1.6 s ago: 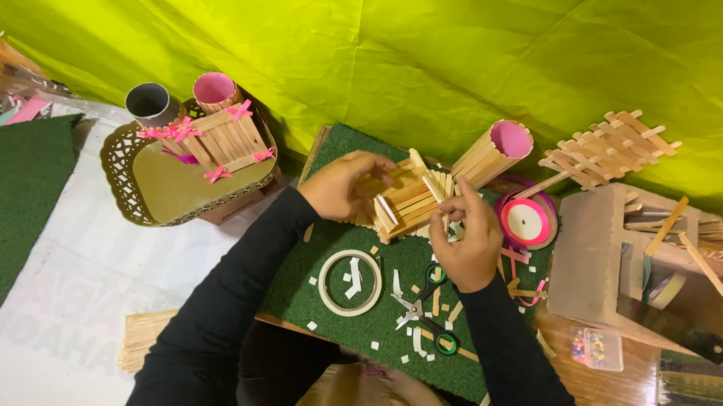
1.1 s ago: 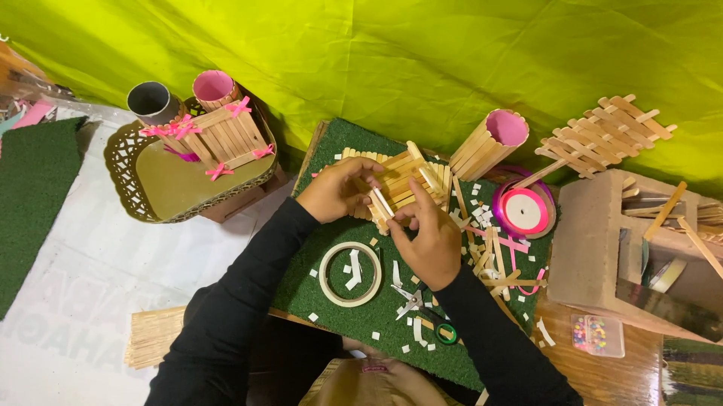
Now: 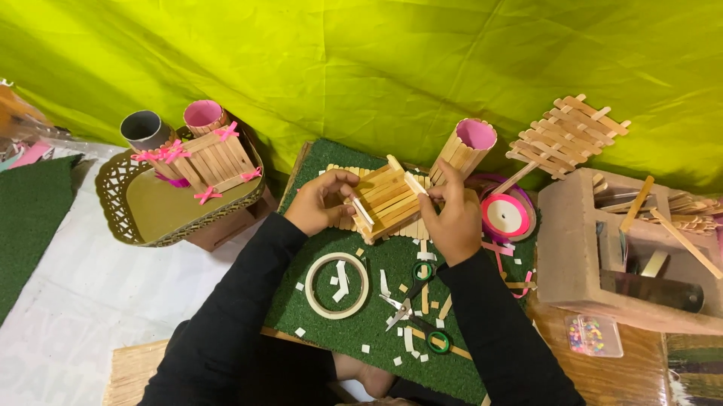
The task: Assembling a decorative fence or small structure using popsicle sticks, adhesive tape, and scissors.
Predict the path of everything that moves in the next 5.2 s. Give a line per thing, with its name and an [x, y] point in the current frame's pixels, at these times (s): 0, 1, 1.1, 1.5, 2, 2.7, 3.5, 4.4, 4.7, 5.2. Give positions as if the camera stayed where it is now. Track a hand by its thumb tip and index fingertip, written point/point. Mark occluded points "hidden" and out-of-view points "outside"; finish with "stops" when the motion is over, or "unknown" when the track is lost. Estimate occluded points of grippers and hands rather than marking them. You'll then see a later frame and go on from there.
wooden popsicle stick: hidden hidden hidden [457, 305] [466, 298] [436, 281] [386, 267] [384, 226] stops
right hand: [424, 199]/[441, 161] [417, 196]/[443, 165] [423, 196]/[450, 165] [461, 194]/[484, 160] [481, 296]/[475, 294] [439, 285]/[435, 280] [399, 263]/[403, 262] [400, 214]/[394, 213] [398, 215]/[397, 218] [402, 213]/[403, 217]

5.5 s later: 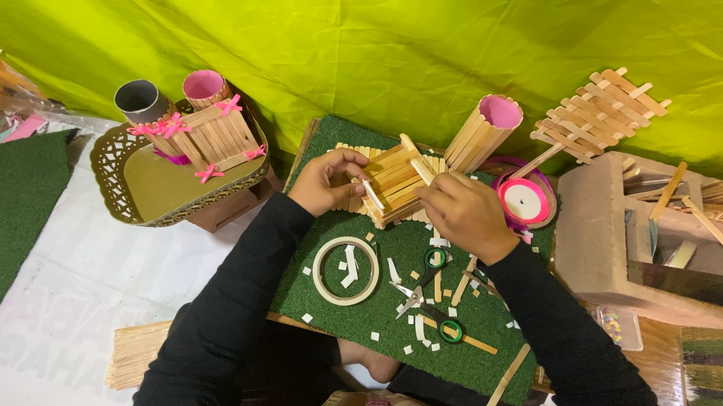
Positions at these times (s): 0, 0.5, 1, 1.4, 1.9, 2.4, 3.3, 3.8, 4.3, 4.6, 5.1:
left hand: [365, 192]/[369, 164] [368, 190]/[372, 162] [367, 190]/[371, 163] [364, 191]/[369, 165] [363, 190]/[368, 165] [365, 189]/[368, 164] [365, 189]/[370, 169] [367, 190]/[373, 170] [360, 183]/[361, 159] [336, 155]/[328, 146] [345, 170]/[340, 186]
right hand: [425, 195]/[421, 196] [461, 187]/[457, 175] [442, 185]/[443, 171] [428, 186]/[444, 160] [443, 173]/[447, 153] [456, 177]/[450, 154] [484, 242]/[479, 240] [500, 247]/[493, 234] [538, 258]/[534, 254] [516, 275]/[517, 280] [476, 247]/[472, 248]

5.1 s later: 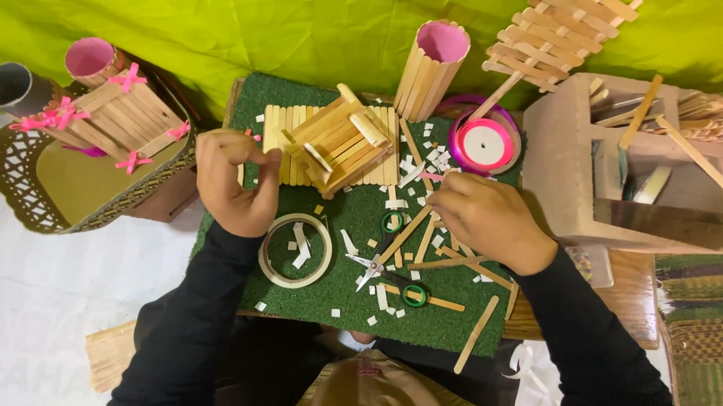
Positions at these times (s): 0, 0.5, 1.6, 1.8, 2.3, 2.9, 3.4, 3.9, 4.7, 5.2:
white tape roll: [295, 250] [295, 250] [332, 273] [340, 268] [332, 267] [294, 267] [309, 262] [293, 259] stops
short strip of white tape: hidden hidden hidden hidden [379, 260] [359, 263] [360, 269] [371, 268] [366, 257] [367, 254]
left hand: [270, 140]/[267, 160] [274, 157]/[279, 172] [365, 311]/[366, 278] [371, 306]/[372, 275] [368, 297]/[372, 262] [334, 282]/[337, 262] [367, 288]/[347, 257] [367, 272]/[362, 271] [351, 272]/[362, 256] [351, 272]/[362, 256]
right hand: [438, 201]/[434, 203] [397, 235]/[391, 233] [383, 260]/[361, 234] [388, 259]/[378, 247] [394, 251]/[394, 234] [380, 252]/[373, 247] [378, 263]/[378, 257] [380, 261]/[375, 261] [469, 164]/[472, 159] [478, 162]/[488, 132]

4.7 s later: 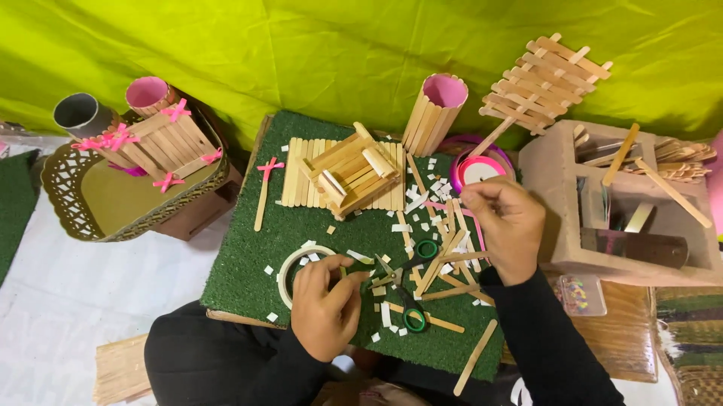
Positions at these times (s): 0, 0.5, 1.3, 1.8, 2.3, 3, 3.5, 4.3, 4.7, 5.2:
green and black scissors: [408, 282] [408, 282] [408, 282] [408, 282] [408, 282] [408, 282] [408, 282] [388, 298] [389, 285] [371, 287]
short strip of white tape: [367, 276] [368, 274] [369, 269] [365, 271] [368, 266] [356, 251] [353, 247] [352, 253] stops
left hand: [353, 290]/[364, 275] [353, 290]/[364, 275] [360, 279]/[364, 270] [358, 282]/[353, 254] [358, 276]/[356, 268] [351, 264]/[347, 254] stops
right hand: [465, 196]/[468, 192] [474, 194]/[483, 169] [377, 265]/[385, 267] [382, 266]/[388, 271] [384, 261]/[386, 260] [393, 233]/[390, 231] [413, 302]/[407, 260] [432, 296]/[415, 269] [427, 307]/[417, 263] [403, 313]/[390, 272]

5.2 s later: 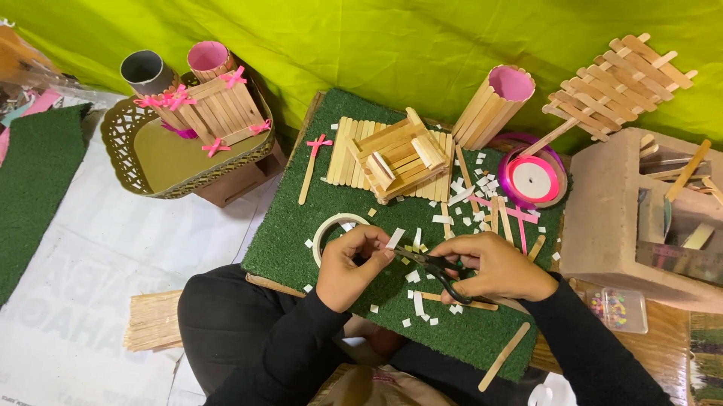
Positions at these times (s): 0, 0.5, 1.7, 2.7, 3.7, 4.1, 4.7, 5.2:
white tape roll: [342, 241] [342, 241] [342, 241] [342, 241] [342, 241] [391, 234] [418, 301] [444, 276]
green and black scissors: [435, 266] [436, 267] [449, 271] [449, 283] [479, 279] stops
short strip of white tape: [394, 239] [396, 239] [399, 254] [405, 255] [405, 233] [372, 210] [377, 209] [395, 218]
left hand: [391, 253]/[390, 244] [390, 253]/[389, 245] [396, 255]/[395, 234] [401, 264]/[401, 260] [404, 271]/[403, 232] [396, 265]/[375, 207] [380, 276]/[376, 206] [377, 245]/[392, 226]
right hand: [440, 304]/[430, 262] [442, 300]/[435, 263] [456, 295]/[454, 263] [465, 303]/[461, 263] [454, 251]/[440, 240] [388, 266]/[409, 246] [443, 309]/[455, 296] [467, 247]/[473, 231]

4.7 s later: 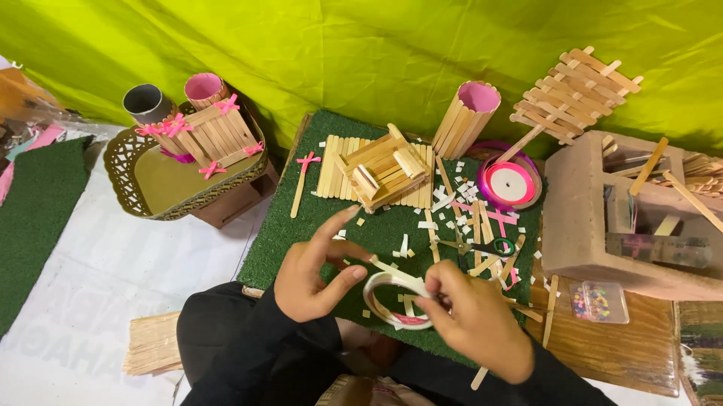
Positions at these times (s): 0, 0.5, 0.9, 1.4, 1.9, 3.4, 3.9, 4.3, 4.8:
white tape roll: [400, 300] [423, 274] stops
short strip of white tape: [354, 211] [374, 220] [388, 234] [380, 227] [373, 200] [367, 196] [364, 196] hidden hidden
left hand: [360, 273]/[352, 207] [358, 247]/[371, 228] [361, 259]/[380, 242] [353, 227]/[373, 219] [358, 191]/[374, 164] [362, 191]/[371, 161] [362, 201]/[360, 176] [369, 204]/[357, 197] [368, 200]/[362, 196]
right hand: [423, 305]/[432, 291] [441, 245]/[446, 230] [397, 238]/[399, 230] [386, 224]/[383, 225] [380, 200]/[381, 197] [372, 198]/[372, 197] [373, 195]/[370, 196] [382, 193]/[371, 197] [385, 192]/[371, 197]

